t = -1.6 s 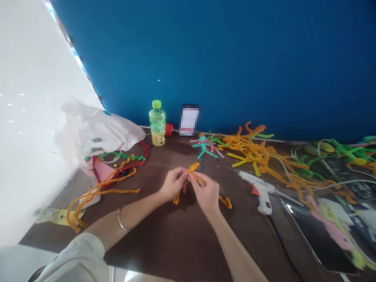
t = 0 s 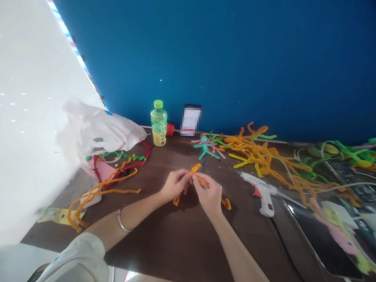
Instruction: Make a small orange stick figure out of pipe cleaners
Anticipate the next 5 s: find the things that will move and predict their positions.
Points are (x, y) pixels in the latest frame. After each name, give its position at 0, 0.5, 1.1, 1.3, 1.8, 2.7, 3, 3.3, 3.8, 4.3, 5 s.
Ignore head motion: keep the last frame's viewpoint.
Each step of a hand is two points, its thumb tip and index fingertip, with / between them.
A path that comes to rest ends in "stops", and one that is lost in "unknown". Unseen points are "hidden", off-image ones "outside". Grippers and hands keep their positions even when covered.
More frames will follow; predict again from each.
orange pipe cleaner figure: (192, 172) (192, 172) (194, 183) (195, 191) (197, 188) (193, 181) (191, 173) (192, 173) (194, 173) (194, 177) (193, 182)
left hand: (191, 174)/(191, 181) (191, 174)/(190, 181) (192, 182)/(192, 187) (192, 191)/(194, 196) (195, 189)/(195, 195) (195, 182)/(196, 184) (191, 173)/(191, 174) (192, 174)/(193, 172) (193, 176)/(192, 178) (195, 178)/(191, 181) (192, 185)/(192, 185)
right hand: (194, 176)/(193, 174) (194, 175)/(193, 174) (197, 182)/(195, 184) (197, 187)/(196, 188) (200, 184)/(199, 184) (198, 178)/(198, 184) (193, 179)/(190, 179) (193, 177)/(192, 177) (194, 177)/(193, 176) (195, 178)/(193, 179) (196, 182)/(195, 181)

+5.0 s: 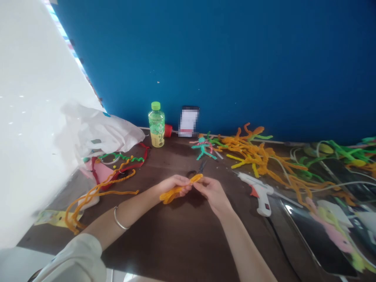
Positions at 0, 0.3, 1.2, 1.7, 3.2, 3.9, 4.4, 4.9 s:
left hand: (190, 185)/(190, 186) (189, 180)/(191, 184) stops
right hand: (193, 182)/(193, 182) (194, 181)/(193, 183) (198, 177)/(197, 176) (197, 179)/(197, 183) (199, 177)/(198, 182) (202, 175)/(200, 178) (200, 175)/(198, 184) (201, 174)/(200, 182)

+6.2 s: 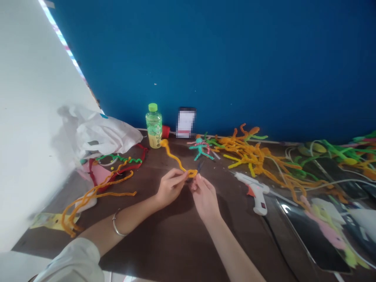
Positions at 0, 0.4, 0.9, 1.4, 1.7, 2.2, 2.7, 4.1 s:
orange pipe cleaner figure: (190, 173) (191, 176) (191, 178) (191, 174) (187, 169) (190, 177) (190, 180) (191, 184)
left hand: (184, 180)/(191, 174) (186, 183)/(194, 179) (188, 185)/(197, 180) (185, 178)/(190, 174) (184, 171)/(186, 176) (186, 177)/(184, 185) (187, 179)/(184, 188) (192, 186)/(189, 191)
right hand: (198, 176)/(196, 183) (200, 174)/(198, 183) (199, 173)/(198, 185) (206, 172)/(201, 179) (208, 176)/(205, 173) (198, 178)/(196, 176) (195, 180)/(193, 179) (196, 179)/(194, 185)

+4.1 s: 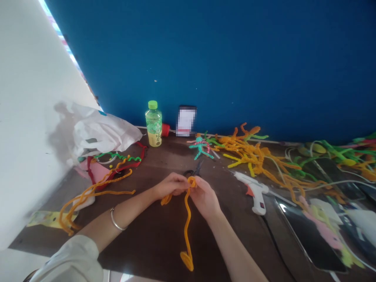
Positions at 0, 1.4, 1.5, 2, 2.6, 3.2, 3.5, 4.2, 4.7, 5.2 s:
left hand: (191, 185)/(188, 190) (188, 182)/(188, 188) (187, 182)/(188, 188) (187, 178)/(183, 187) (189, 187)/(182, 195) (189, 180)/(187, 189) (187, 182)/(187, 186) (185, 183)/(189, 183) (185, 182)/(189, 182) (181, 179)/(186, 173)
right hand: (195, 178)/(194, 184) (196, 176)/(194, 184) (196, 175)/(195, 184) (188, 181)/(189, 177) (191, 187)/(191, 186) (191, 179)/(194, 182) (196, 176)/(194, 182) (195, 176)/(195, 182) (194, 175)/(193, 179) (195, 176)/(194, 186)

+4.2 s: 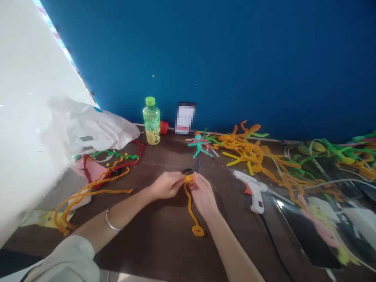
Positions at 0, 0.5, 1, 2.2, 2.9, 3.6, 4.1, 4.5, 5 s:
orange pipe cleaner figure: (188, 179) (188, 179) (187, 175) (182, 171) (185, 179) (185, 179) (185, 180) (185, 181) (187, 185)
left hand: (184, 182)/(187, 181) (183, 181)/(187, 181) (179, 178)/(184, 172) (180, 171)/(181, 179) (182, 180)/(181, 185) (183, 181)/(181, 186) (182, 181)/(180, 187) (182, 182)/(182, 187) (186, 186)/(184, 193)
right hand: (193, 175)/(193, 181) (193, 173)/(191, 178) (193, 175)/(192, 185) (197, 173)/(192, 172) (190, 179)/(189, 180) (188, 179)/(188, 185) (189, 180)/(191, 176) (194, 177)/(190, 178) (194, 178)/(192, 185)

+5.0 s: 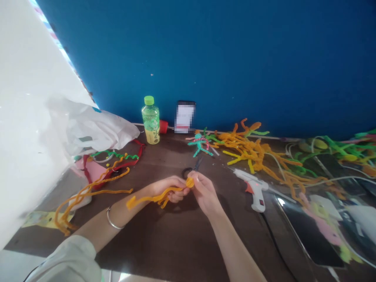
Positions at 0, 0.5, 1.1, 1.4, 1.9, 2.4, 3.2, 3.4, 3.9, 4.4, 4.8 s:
orange pipe cleaner figure: (187, 185) (189, 183) (187, 185) (184, 173) (183, 166) (182, 166) (190, 185) (192, 186) (187, 171) (180, 163) (178, 163)
left hand: (186, 186)/(184, 192) (189, 183)/(188, 186) (187, 185)/(188, 190) (184, 173)/(185, 176) (180, 167)/(182, 170) (179, 168)/(178, 170) (186, 185)/(185, 186) (187, 188)/(187, 190) (182, 176)/(183, 175) (175, 164)/(173, 166) (175, 165)/(173, 168)
right hand: (194, 177)/(192, 184) (192, 175)/(192, 185) (190, 175)/(190, 184) (202, 169)/(195, 171) (185, 177)/(185, 173) (188, 177)/(186, 174) (194, 177)/(195, 177) (196, 177)/(198, 179) (194, 178)/(193, 178) (190, 180)/(184, 175) (190, 178)/(184, 175)

